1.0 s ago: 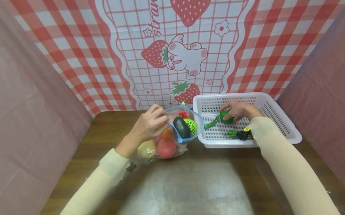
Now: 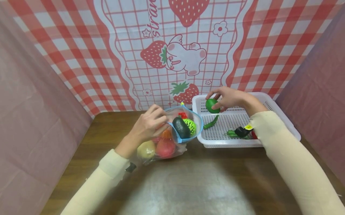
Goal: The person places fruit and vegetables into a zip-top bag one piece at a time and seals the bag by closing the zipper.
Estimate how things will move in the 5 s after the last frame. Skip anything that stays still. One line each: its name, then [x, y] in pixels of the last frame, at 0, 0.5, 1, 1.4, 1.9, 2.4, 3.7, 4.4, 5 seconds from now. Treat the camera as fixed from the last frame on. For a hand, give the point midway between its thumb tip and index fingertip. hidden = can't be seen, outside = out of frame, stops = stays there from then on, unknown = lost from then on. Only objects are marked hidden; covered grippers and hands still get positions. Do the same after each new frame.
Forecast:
green lime: [213, 106] [194, 107] [180, 114] stops
single green chili pepper: [212, 123] [212, 123] [212, 123] [212, 123] [212, 123] [212, 123] [207, 104] [195, 114] hidden
right hand: [211, 105] [193, 108] [186, 109] [196, 105] [213, 112] [217, 115] [219, 98] [200, 105] [188, 120]

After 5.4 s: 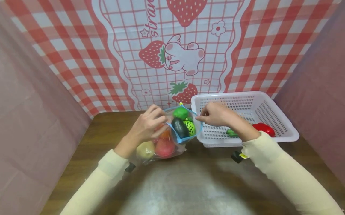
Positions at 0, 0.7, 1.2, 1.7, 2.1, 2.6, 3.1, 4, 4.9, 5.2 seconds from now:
clear zip-top bag with blue zipper: [167, 134] [164, 126] [164, 118] [157, 122] [168, 131] stops
green lime: [181, 113] [171, 106] [157, 111] [145, 110] [174, 117] [177, 119] stops
red bell pepper: [264, 130] [264, 130] [264, 130] [264, 130] [264, 130] [264, 130] [264, 130] [261, 130] [234, 118] [221, 112]
left hand: [170, 123] [153, 105] [133, 87] [144, 96] [164, 117] [166, 120] stops
right hand: [202, 121] [202, 108] [196, 83] [193, 103] [204, 112] [206, 114] [233, 121] [255, 129] [229, 118] [219, 111]

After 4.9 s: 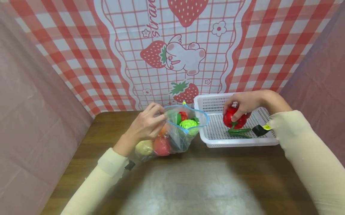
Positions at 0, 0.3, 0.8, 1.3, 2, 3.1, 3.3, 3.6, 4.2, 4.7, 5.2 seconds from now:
red bell pepper: [234, 118] [221, 111] [191, 111] [180, 119] stops
bunch of green chili peppers: [239, 133] [239, 133] [239, 133] [239, 133] [239, 133] [240, 134] [240, 134] [239, 131] [230, 116] [209, 117] [197, 120]
right hand: [230, 117] [219, 111] [193, 111] [187, 118] [219, 117] [238, 135] [240, 135] [240, 134] [227, 118] [208, 119] [195, 116]

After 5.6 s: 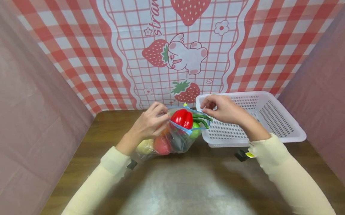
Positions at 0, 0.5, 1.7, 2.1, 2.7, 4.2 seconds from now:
clear zip-top bag with blue zipper: [172, 131] [172, 131] [171, 114] [173, 114] [171, 116] [175, 119]
red bell pepper: [182, 119] [182, 119] [157, 108] [164, 114] [161, 118] [167, 119]
bunch of green chili peppers: [201, 119] [201, 119] hidden [174, 93] [171, 96] [171, 101]
left hand: [172, 120] [172, 120] [143, 91] [156, 99] [153, 75] [161, 83]
right hand: [205, 112] [212, 125] [198, 78] [196, 77] [191, 81] [189, 119]

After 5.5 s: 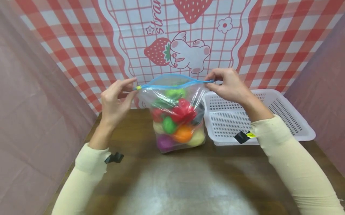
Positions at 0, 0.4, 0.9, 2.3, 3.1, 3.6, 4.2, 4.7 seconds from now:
clear zip-top bag with blue zipper: [177, 115] [178, 116] [176, 120] [177, 122] [175, 120] [175, 118] [175, 119] [176, 121]
left hand: [141, 86] [149, 85] [153, 88] [150, 92] [136, 91] [133, 93] [142, 100] [165, 118]
right hand: [209, 84] [196, 74] [157, 91] [172, 91] [188, 86] [203, 83] [206, 84] [197, 95]

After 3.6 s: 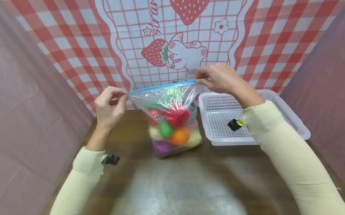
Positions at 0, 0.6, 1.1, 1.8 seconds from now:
left hand: [131, 94] [139, 100] [163, 119] unknown
right hand: [200, 84] [203, 84] [194, 96] unknown

